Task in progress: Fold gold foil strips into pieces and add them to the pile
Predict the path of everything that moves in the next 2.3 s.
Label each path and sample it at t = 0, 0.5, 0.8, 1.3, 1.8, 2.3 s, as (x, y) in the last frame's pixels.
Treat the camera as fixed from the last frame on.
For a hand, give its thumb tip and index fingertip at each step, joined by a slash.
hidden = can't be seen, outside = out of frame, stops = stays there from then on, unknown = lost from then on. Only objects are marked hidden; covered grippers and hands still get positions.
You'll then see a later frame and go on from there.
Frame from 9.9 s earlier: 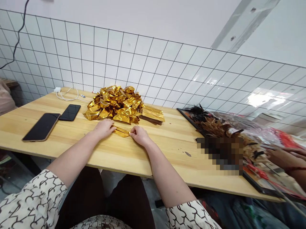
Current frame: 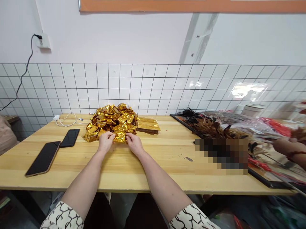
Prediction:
gold foil strip: (120, 137) (120, 135) (118, 136) (121, 131) (119, 104) (123, 109)
left hand: (115, 134)/(114, 138) (113, 132)/(113, 134) (113, 131)/(112, 134) (108, 125)/(111, 132) (112, 126)/(114, 134) (117, 128)/(119, 134)
right hand: (126, 136)/(121, 135) (127, 133)/(124, 130) (126, 139)/(121, 138) (128, 134)/(126, 133) (119, 110)/(119, 109) (130, 111)/(130, 108)

